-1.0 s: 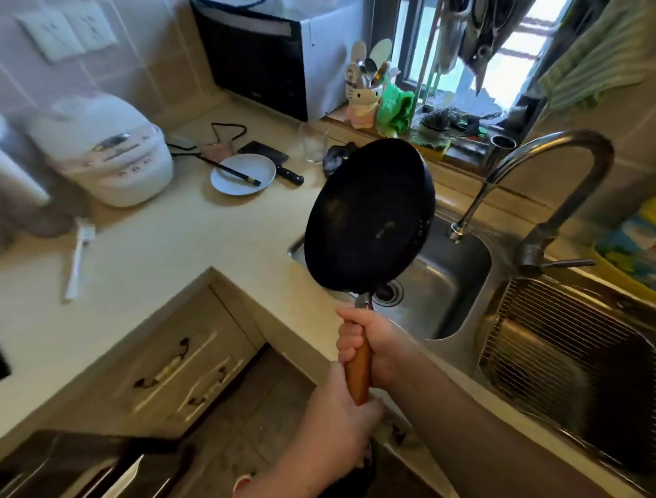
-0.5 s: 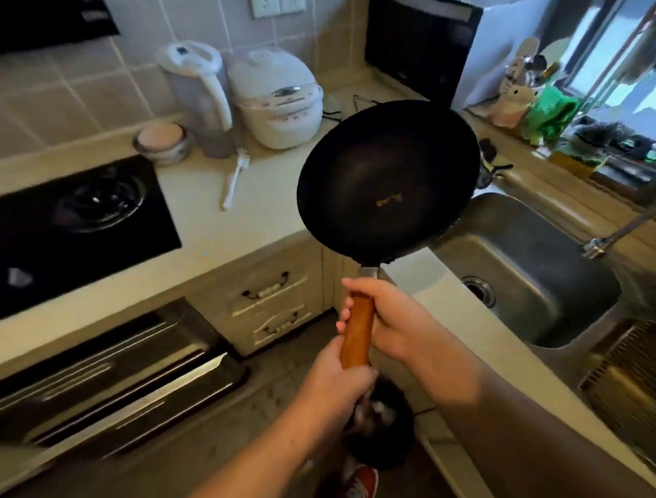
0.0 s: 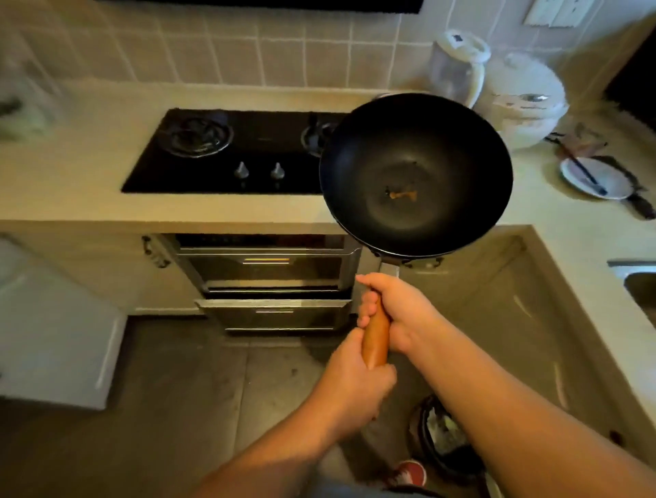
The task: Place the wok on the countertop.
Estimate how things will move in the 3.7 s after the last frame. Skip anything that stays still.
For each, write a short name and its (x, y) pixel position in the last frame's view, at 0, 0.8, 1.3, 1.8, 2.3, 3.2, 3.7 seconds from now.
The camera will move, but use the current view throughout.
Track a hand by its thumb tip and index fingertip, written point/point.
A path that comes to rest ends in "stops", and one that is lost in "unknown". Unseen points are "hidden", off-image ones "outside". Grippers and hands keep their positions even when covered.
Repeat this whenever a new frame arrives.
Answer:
black wok with wooden handle: (413, 182) (65, 169) (0, 132) outside outside (5, 113) (8, 110)
left hand: (391, 367)/(390, 349) (132, 325)/(126, 321) (68, 264)/(60, 255) outside outside outside (0, 188)/outside
right hand: (353, 282)/(366, 291) (78, 284)/(90, 279) (11, 231)/(18, 226) outside outside outside outside/(0, 182)

